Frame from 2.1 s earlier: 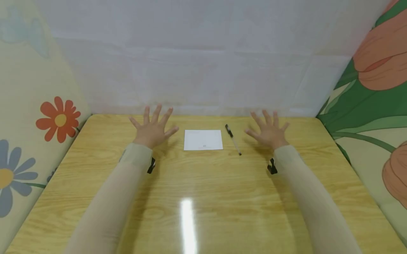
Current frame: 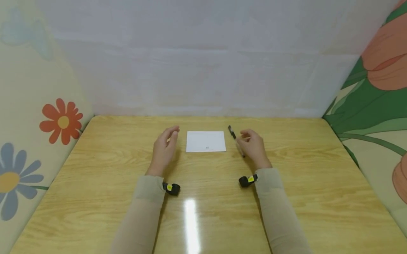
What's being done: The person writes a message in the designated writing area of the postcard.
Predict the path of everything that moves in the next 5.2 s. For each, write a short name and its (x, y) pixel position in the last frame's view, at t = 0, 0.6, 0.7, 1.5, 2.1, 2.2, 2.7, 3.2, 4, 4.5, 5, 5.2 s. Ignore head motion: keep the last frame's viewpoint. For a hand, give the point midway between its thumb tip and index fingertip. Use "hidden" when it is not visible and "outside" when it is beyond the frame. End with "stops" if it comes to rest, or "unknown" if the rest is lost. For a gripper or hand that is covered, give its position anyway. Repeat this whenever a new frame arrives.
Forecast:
clear pen with black grip: (236, 140) (236, 140) (237, 140) (236, 139) (237, 139) (237, 139) (237, 138) (234, 136) (224, 139) (219, 142) (213, 145) (213, 146)
pen cap with black clip: (230, 129) (230, 129) (231, 130) (230, 129) (229, 130) (229, 130) (228, 130) (225, 127) (213, 132) (206, 135) (198, 140) (198, 141)
left hand: (165, 128) (166, 133) (167, 133) (170, 137) (171, 139) (171, 139) (172, 140) (173, 140) (174, 139) (177, 140) stops
right hand: (225, 135) (224, 139) (224, 139) (225, 141) (225, 140) (224, 140) (224, 138) (223, 136) (213, 139) (208, 142) (203, 145) (202, 145)

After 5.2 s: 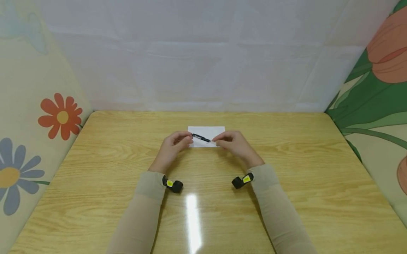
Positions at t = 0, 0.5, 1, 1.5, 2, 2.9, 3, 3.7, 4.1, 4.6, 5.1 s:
clear pen with black grip: (212, 142) (211, 143) (211, 143) (210, 143) (207, 142) (203, 137) (202, 135) (205, 130) (211, 133) (215, 135) (218, 137)
pen cap with black clip: (197, 136) (195, 139) (196, 140) (196, 139) (193, 137) (186, 134) (185, 134) (188, 131) (194, 132) (197, 133) (200, 135)
left hand: (179, 136) (179, 136) (179, 137) (179, 137) (176, 135) (170, 132) (169, 132) (170, 129) (176, 130) (179, 132) (183, 133)

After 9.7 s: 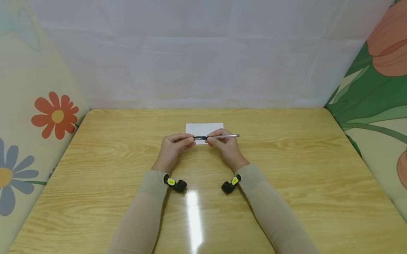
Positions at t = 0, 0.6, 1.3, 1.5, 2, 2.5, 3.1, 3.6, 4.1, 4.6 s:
clear pen with black grip: (217, 137) (216, 137) (217, 137) (217, 137) (217, 137) (222, 135) (231, 131) stops
pen cap with black clip: (198, 138) (197, 138) (199, 138) (199, 138) (199, 138) (191, 134) (176, 128) (167, 125) (162, 124) (154, 124)
left hand: (181, 137) (180, 137) (182, 138) (182, 137) (182, 138) (174, 133) (160, 129) (152, 126) (146, 124) (139, 125)
right hand: (195, 137) (195, 137) (195, 137) (195, 137) (194, 137) (200, 133) (209, 129) stops

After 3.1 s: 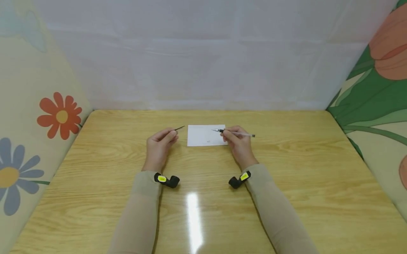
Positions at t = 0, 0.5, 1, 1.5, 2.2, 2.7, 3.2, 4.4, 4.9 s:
pen cap with black clip: (179, 129) (170, 126) (165, 125) (157, 125) (158, 129) (160, 131) (160, 131) (159, 130) hidden
left hand: (163, 130) (155, 127) (150, 125) (142, 126) (142, 130) (144, 131) (145, 132) (145, 131) (152, 128)

